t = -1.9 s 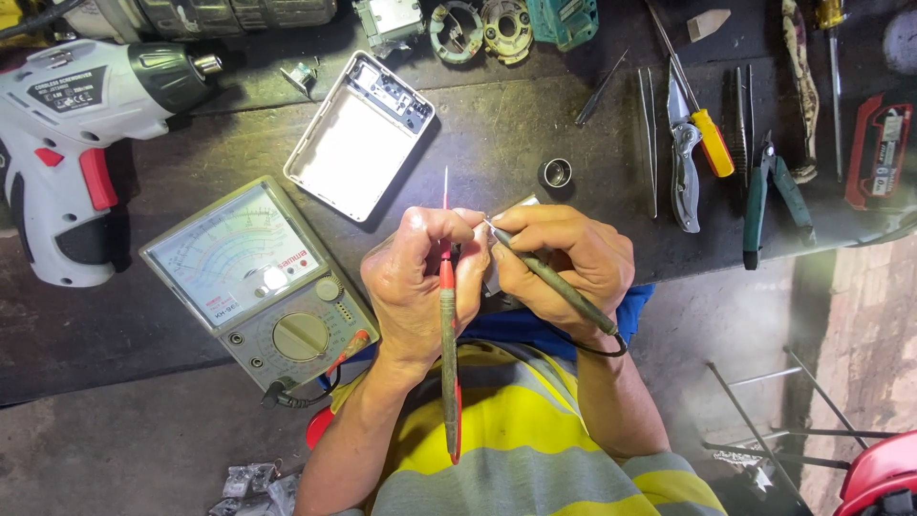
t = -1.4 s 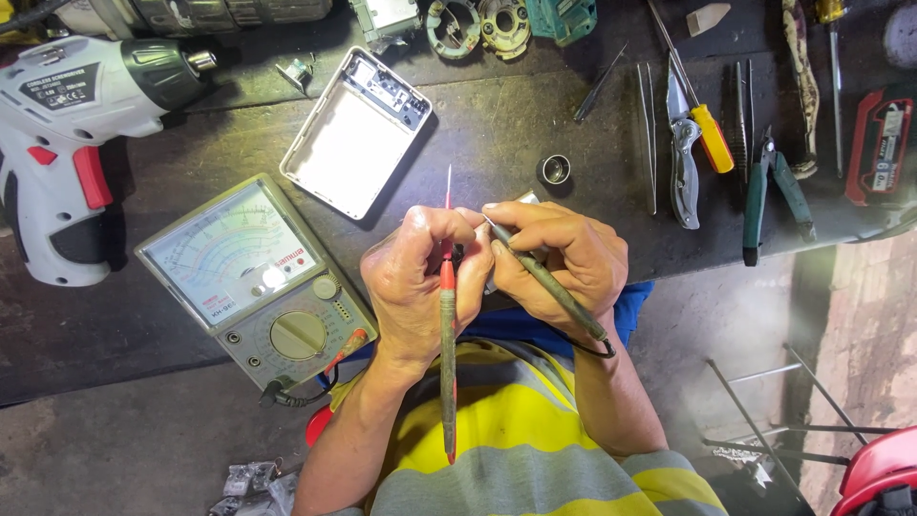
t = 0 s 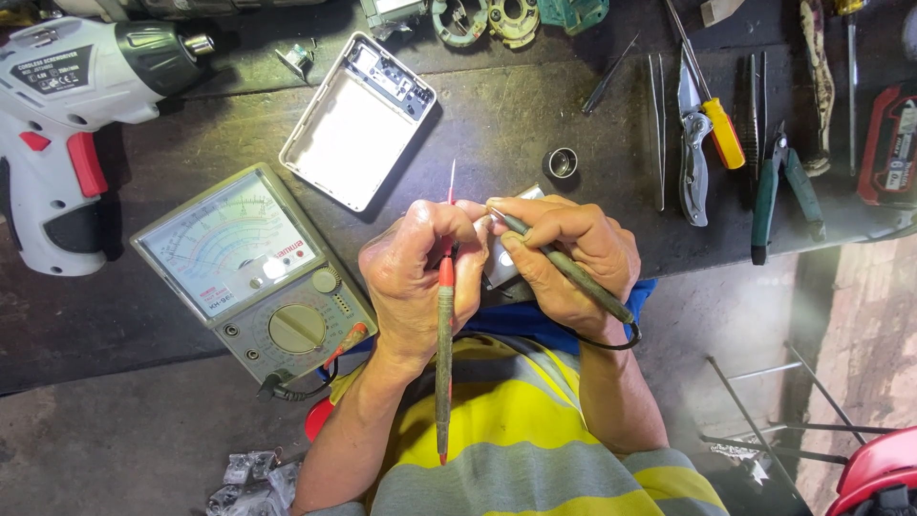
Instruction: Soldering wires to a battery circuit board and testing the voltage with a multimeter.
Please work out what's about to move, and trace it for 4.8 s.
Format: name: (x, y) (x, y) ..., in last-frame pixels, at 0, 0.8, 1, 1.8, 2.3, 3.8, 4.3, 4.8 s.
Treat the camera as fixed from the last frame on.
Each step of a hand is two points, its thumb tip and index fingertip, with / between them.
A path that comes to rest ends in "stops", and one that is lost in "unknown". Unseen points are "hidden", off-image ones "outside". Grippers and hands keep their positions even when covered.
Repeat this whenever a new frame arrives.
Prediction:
red multimeter probe: (446, 312) (450, 372) (461, 366) (460, 363) (431, 406) (434, 390) stops
left hand: (483, 219)/(474, 248) (494, 298)/(475, 274) (499, 292)/(492, 284) (498, 288)/(497, 283) (456, 342)/(441, 325) (463, 308)/(453, 295) stops

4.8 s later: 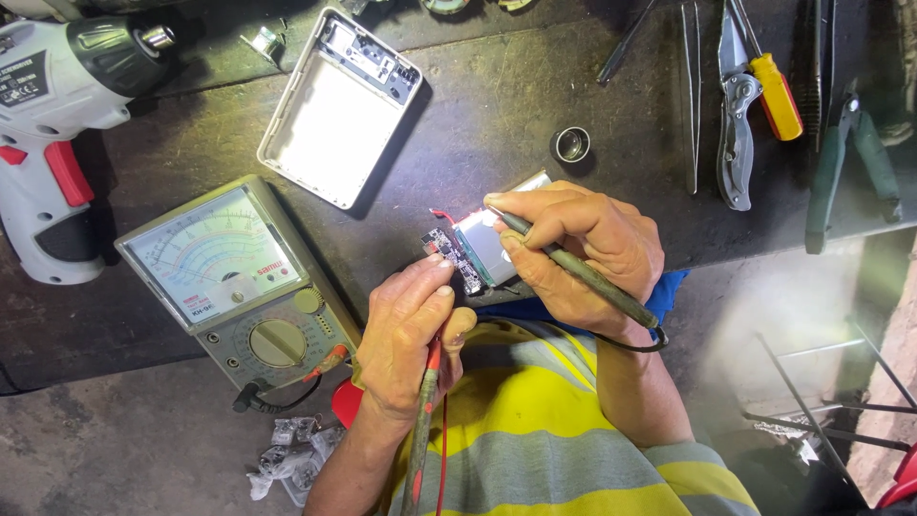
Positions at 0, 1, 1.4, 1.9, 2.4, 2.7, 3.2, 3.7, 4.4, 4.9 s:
left hand: (458, 311)/(449, 295) (459, 320)/(449, 295) (457, 317)/(447, 293) (459, 308)/(451, 292) (455, 295)/(454, 288) (454, 299)/(456, 291) (459, 304)/(458, 291) (452, 298)/(453, 292) stops

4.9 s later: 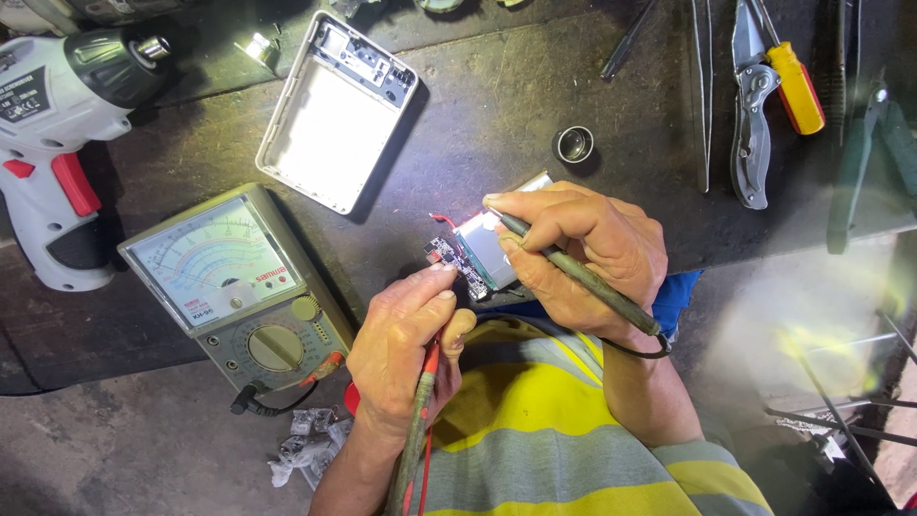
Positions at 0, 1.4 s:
red multimeter probe: (423, 398) (438, 346)
black multimeter probe: (577, 269) (528, 339)
left hand: (446, 304)/(451, 298) (455, 304)/(422, 310)
right hand: (497, 228)/(525, 241) (461, 289)/(474, 300)

